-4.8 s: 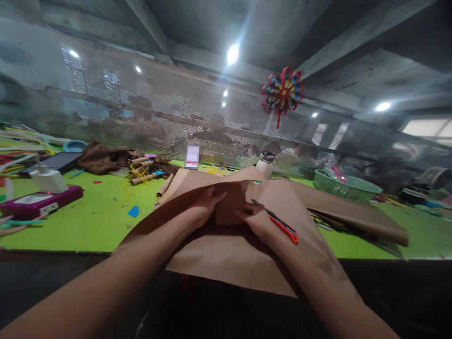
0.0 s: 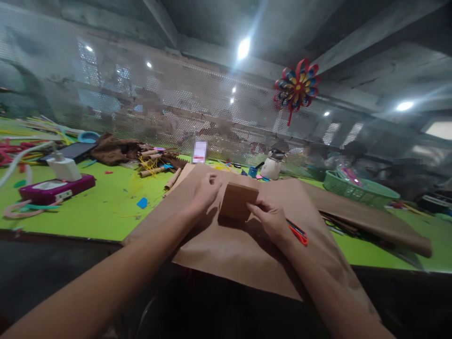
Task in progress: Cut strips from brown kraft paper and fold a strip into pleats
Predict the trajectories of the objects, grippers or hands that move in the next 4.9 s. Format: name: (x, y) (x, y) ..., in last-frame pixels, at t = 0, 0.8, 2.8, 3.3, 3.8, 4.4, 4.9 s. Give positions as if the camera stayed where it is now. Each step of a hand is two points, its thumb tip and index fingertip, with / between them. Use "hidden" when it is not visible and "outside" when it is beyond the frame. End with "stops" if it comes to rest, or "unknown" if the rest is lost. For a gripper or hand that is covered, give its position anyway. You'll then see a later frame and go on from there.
pleated kraft paper strip: (237, 202) (239, 206) (244, 204) (241, 197) (248, 215) (242, 223) (246, 221)

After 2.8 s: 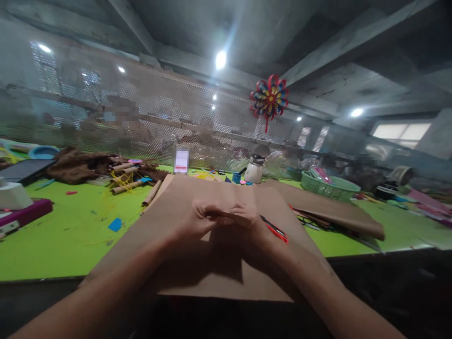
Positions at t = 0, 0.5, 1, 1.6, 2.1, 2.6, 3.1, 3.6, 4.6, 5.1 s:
pleated kraft paper strip: (227, 216) (224, 209) (233, 226) (227, 234) (231, 231) (227, 230) stops
left hand: (231, 223)/(231, 223) (225, 211)/(229, 206) (242, 230)/(240, 234) (232, 233)/(236, 228) (233, 226)/(236, 226) (225, 227)/(221, 207) (218, 230)/(219, 230) (217, 238)/(221, 244) (228, 245)/(226, 250) (231, 252)/(231, 246)

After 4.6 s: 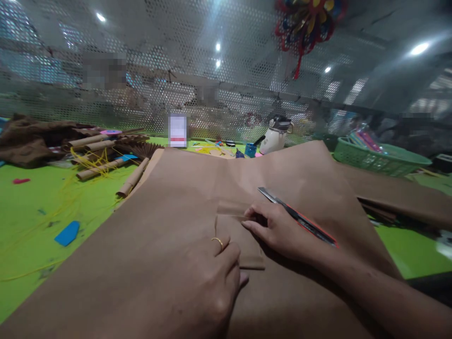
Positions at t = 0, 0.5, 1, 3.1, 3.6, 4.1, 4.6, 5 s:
red utility knife: (298, 218) (298, 218) (298, 218) (298, 225) (295, 229) (300, 232) (329, 283) (347, 319)
pleated kraft paper strip: (239, 238) (237, 236) (236, 234) (241, 240) (241, 237) (244, 240) (244, 242) (248, 246)
left hand: (244, 278)/(239, 278) (249, 288)/(247, 269) unknown
right hand: (247, 224)/(248, 225) (248, 222)/(249, 225) (247, 221)/(248, 224) (294, 222)/(292, 220) (293, 229)/(282, 219) (298, 230)/(286, 221) (315, 270)/(296, 258) (320, 289)/(292, 268)

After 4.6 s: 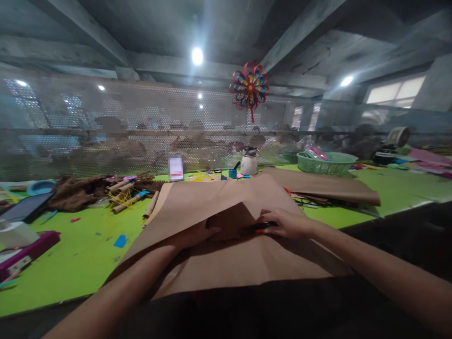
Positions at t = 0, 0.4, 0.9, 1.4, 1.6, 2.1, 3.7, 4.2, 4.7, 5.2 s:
red utility knife: (260, 227) (263, 235) (264, 238) (259, 238) (262, 241) (258, 242) (250, 250) (260, 202) hidden hidden
left hand: (222, 229)/(221, 215) (223, 229)/(226, 226) (221, 227)/(224, 225) (221, 227)/(225, 225) (221, 227)/(225, 225) (220, 227)/(225, 225) (220, 227)/(224, 226) (223, 234)/(221, 213) (215, 227)/(219, 208) (216, 225)/(217, 204)
right hand: (264, 231)/(257, 230) (264, 238)/(254, 234) (267, 242)/(254, 237) (262, 243)/(251, 240) (267, 245)/(256, 241) (260, 246)/(251, 243) (254, 256)/(248, 255) (262, 207)/(260, 205) (227, 235)/(220, 220) (235, 222)/(230, 212)

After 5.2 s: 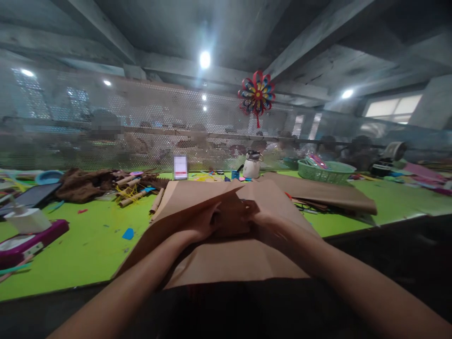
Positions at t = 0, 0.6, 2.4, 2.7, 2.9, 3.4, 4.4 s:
pleated kraft paper strip: (232, 220) (229, 223) (229, 221) (226, 221) (225, 226) (224, 226) (225, 232)
left hand: (220, 223)/(223, 203) (223, 221)/(222, 206) (221, 221)/(224, 202) (221, 219)/(219, 200) (222, 216)/(220, 209) (222, 216)/(212, 224) (222, 216)/(219, 218)
right hand: (240, 221)/(235, 212) (336, 187)/(331, 166) (231, 222)/(228, 214) (230, 217)/(232, 211) (231, 211)/(238, 210) (235, 204)/(234, 213) (232, 212)/(233, 211)

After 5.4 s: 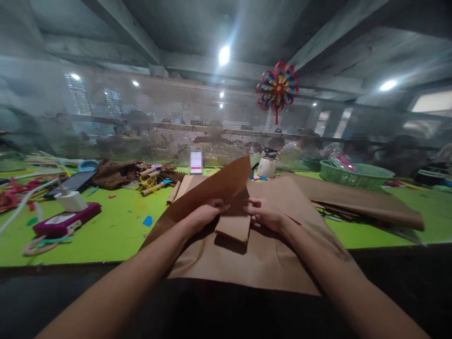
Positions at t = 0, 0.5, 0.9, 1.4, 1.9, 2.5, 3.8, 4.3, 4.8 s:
pleated kraft paper strip: (234, 223) (236, 226) (235, 226) (236, 224) (237, 225) (237, 227) (236, 232) (237, 228) (237, 224)
left hand: (233, 206)/(227, 213) (237, 211)/(237, 212) (238, 218)/(240, 215) (235, 217)/(231, 221) (237, 218)/(234, 220) (236, 220)/(232, 224) (236, 224)/(233, 226) (237, 218)/(238, 219) (235, 209)/(238, 208)
right hand: (244, 211)/(241, 204) (244, 213)/(248, 209) (245, 213)/(247, 210) (243, 210)/(247, 210) (243, 208)/(247, 207) (243, 207)/(243, 208) (237, 201)/(234, 206) (246, 196)/(242, 205) (245, 212)/(241, 209)

